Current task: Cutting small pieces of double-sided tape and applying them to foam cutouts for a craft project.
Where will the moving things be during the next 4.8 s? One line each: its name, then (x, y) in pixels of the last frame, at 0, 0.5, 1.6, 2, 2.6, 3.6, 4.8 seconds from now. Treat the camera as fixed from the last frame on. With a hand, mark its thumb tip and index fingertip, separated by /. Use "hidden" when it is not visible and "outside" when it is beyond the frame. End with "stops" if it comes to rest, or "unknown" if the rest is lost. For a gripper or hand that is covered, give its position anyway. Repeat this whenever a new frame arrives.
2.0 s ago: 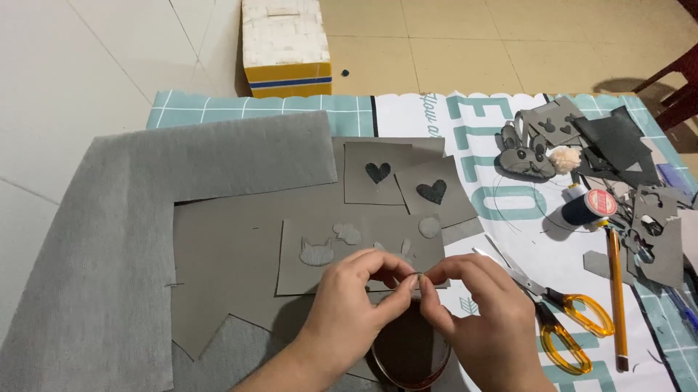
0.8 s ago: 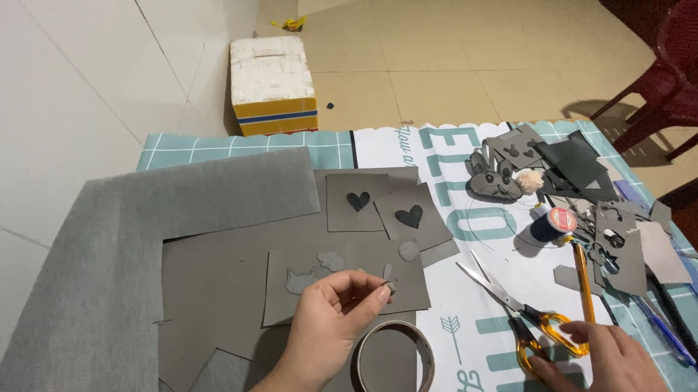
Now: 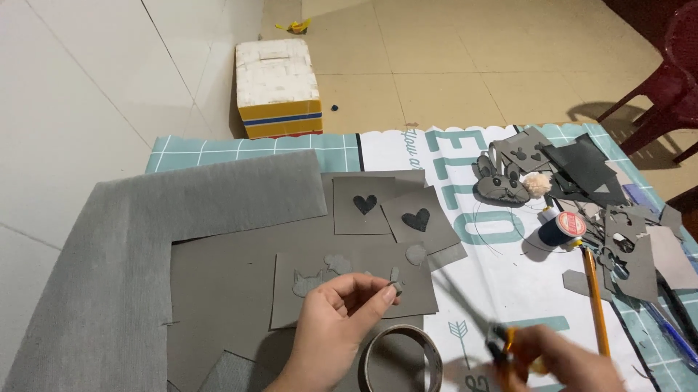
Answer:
orange-handled scissors: (496, 330) (447, 345) (448, 343) (447, 342) (445, 340) (449, 345) (461, 332)
tiny gray foam cutout with tape: (397, 287) (394, 288) (393, 288) (394, 290) (399, 289) (398, 283) (410, 311)
left hand: (390, 291)/(395, 291) (388, 293)/(394, 290) (389, 297)/(394, 293) (389, 297)/(395, 292) (392, 293)/(397, 289) (391, 288)/(396, 288) (405, 304)/(411, 286)
right hand: (495, 368)/(506, 360) (446, 375)/(482, 383) (441, 386)/(477, 375) (437, 381)/(484, 379) (434, 366)/(485, 385) (432, 370)/(462, 377) (443, 362)/(482, 376)

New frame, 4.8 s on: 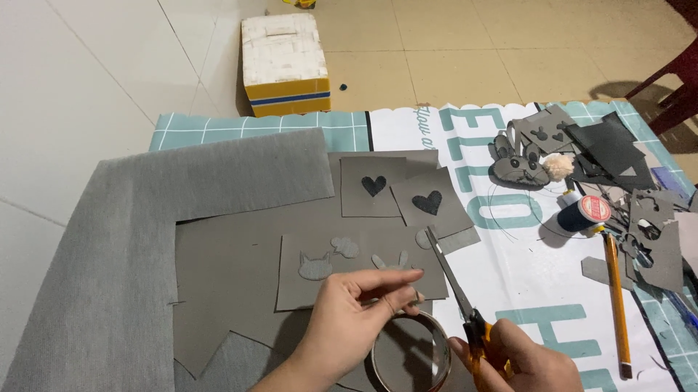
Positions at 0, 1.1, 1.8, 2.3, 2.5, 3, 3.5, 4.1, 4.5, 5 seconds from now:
orange-handled scissors: (471, 319) (478, 341) (481, 349) (480, 348) (480, 348) (477, 348) (480, 349) (531, 297) (527, 283) (501, 285)
tiny gray foam cutout with tape: (419, 297) (420, 303) (416, 319) (418, 319) hidden hidden hidden (416, 287) (421, 299) (425, 305)
left hand: (413, 290)/(420, 272) (421, 308)/(424, 290) (409, 318)/(414, 319) (413, 319)/(414, 319) (399, 312)/(409, 322) (392, 305)/(405, 320) (412, 310)/(418, 313) (412, 297)/(410, 272) (414, 302)/(419, 284) (420, 310)/(424, 286)
right hand: (451, 348)/(491, 364) (500, 376)/(523, 353) (512, 385)/(541, 356) (521, 387)/(543, 359) (520, 387)/(542, 358) (517, 387)/(536, 358) (513, 390)/(537, 359) (530, 340)/(552, 342) (530, 347)/(561, 320) (435, 309)/(426, 302)

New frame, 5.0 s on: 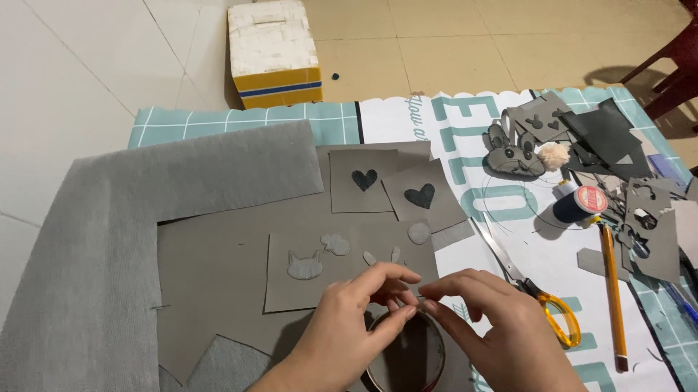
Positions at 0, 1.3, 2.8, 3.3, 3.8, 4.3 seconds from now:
tiny gray foam cutout with tape: (420, 303) (417, 264) (415, 293) stops
left hand: (414, 308)/(418, 284) (393, 276)/(405, 269) (408, 293)/(415, 295) (405, 292)/(411, 292) stops
right hand: (430, 306)/(421, 299) (426, 267)/(438, 243) (426, 294)/(427, 302) (426, 294)/(426, 298) stops

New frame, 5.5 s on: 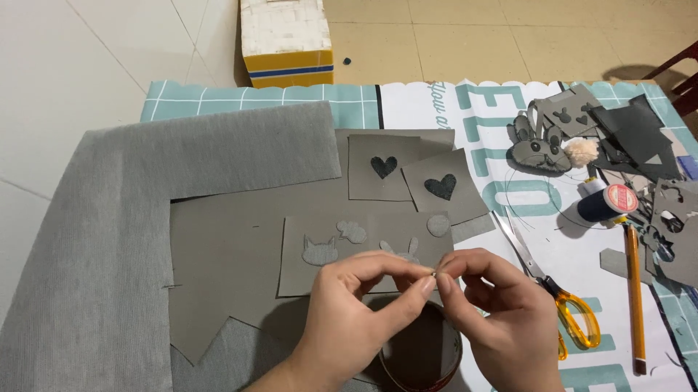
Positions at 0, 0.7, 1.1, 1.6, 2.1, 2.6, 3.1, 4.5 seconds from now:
orange-handled scissors: (540, 278) (540, 278) (540, 278) (540, 278) (540, 278) (587, 298) (512, 338) (508, 336)
tiny gray foam cutout with tape: (434, 274) (435, 277) (434, 283) (429, 275) (438, 276) (442, 285) (444, 292) (432, 292)
left hand: (431, 282)/(433, 280) (433, 282)/(437, 283) (430, 288)/(430, 291) (430, 276)/(428, 277) (429, 276)/(432, 275) (434, 283)/(436, 283) (436, 295)/(438, 289) (433, 294)/(431, 294)
right hand: (443, 281)/(446, 283) (443, 283)/(446, 284) (441, 284)/(447, 288) (385, 354)/(429, 274) (541, 347)/(572, 324) (581, 332)/(600, 344) (507, 367)/(540, 347) (490, 358)/(540, 364)

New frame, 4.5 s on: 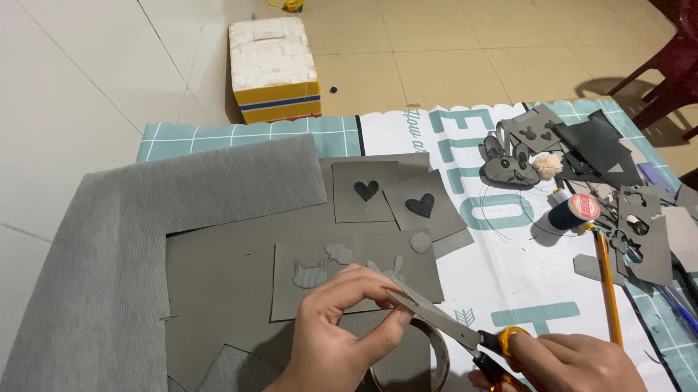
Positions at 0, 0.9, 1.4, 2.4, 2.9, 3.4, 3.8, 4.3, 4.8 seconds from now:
orange-handled scissors: (476, 341) (538, 324) stops
tiny gray foam cutout with tape: (408, 305) (418, 304) (415, 303) (405, 301) (405, 301) (406, 300) (421, 305) (420, 310) (427, 305)
left hand: (408, 307)/(407, 307) (412, 309)/(416, 317) (412, 309)/(414, 313) (402, 306)/(406, 310) (402, 307)/(407, 309) (406, 303)/(405, 307) (417, 309)/(416, 316) (418, 312)/(418, 318) (411, 354)/(425, 312)
right hand: (477, 367)/(523, 370) (560, 361)/(567, 344) (500, 285)/(500, 264) (651, 238)/(658, 225) (644, 245)/(654, 226) (650, 222)/(653, 217) (436, 309)/(423, 295) (426, 311)/(420, 317) (437, 322)/(425, 312)

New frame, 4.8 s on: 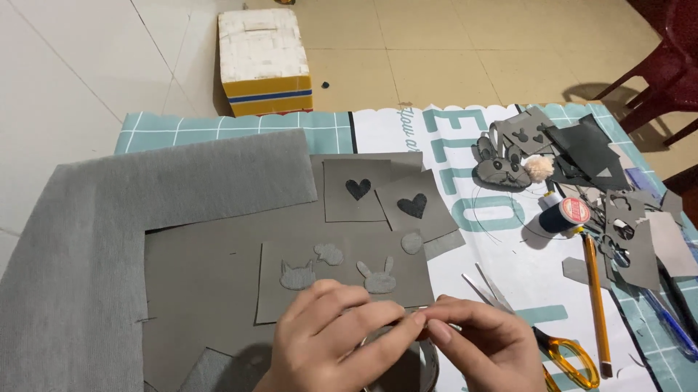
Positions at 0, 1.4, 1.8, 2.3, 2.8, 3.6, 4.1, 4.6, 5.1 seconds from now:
tiny gray foam cutout with tape: (423, 310) (422, 321) (421, 321) (420, 314) (415, 314) (427, 317) (431, 322) (418, 325) (419, 318)
left hand: (410, 367)/(422, 320) (416, 328)/(420, 321) (417, 325)/(417, 319) (412, 317)/(411, 312) (406, 310)/(401, 318) (406, 313)/(410, 319) (415, 319)/(421, 320) stops
right hand: (431, 327)/(419, 316) (428, 332)/(426, 335) (425, 332)/(423, 332) (427, 324)/(428, 323) (418, 324)/(420, 324) (433, 323)/(430, 323) (437, 319)/(440, 323) (433, 322)/(422, 309) (426, 327)/(427, 320)

